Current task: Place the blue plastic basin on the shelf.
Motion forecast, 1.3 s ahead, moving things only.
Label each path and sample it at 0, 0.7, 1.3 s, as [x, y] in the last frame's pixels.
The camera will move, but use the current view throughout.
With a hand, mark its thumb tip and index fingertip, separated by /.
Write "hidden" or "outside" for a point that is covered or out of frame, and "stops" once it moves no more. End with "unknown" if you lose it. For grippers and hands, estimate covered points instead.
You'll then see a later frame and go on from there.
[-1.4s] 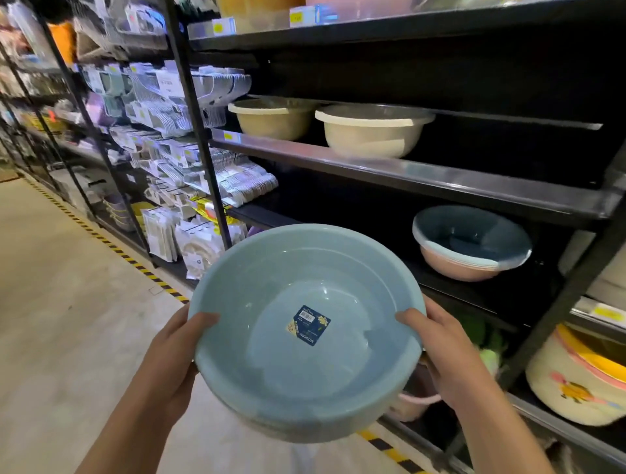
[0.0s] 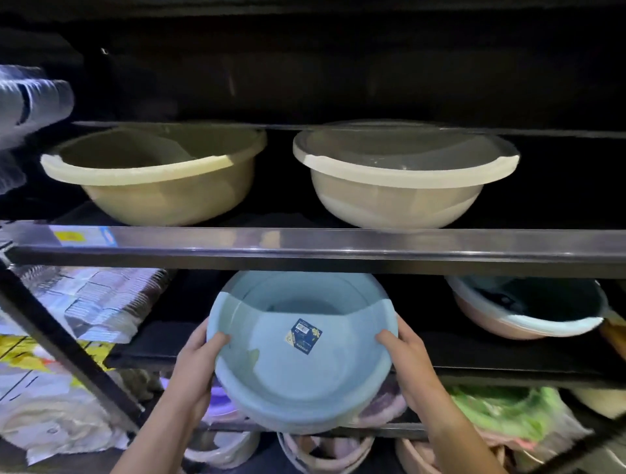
light blue plastic basin: [303, 344] [291, 322] [292, 292]
left hand: [229, 342]/[234, 321] [273, 395]/[228, 317] [277, 318]/[252, 315]
right hand: [378, 341]/[368, 313] [322, 395]/[358, 317] [320, 314]/[343, 313]

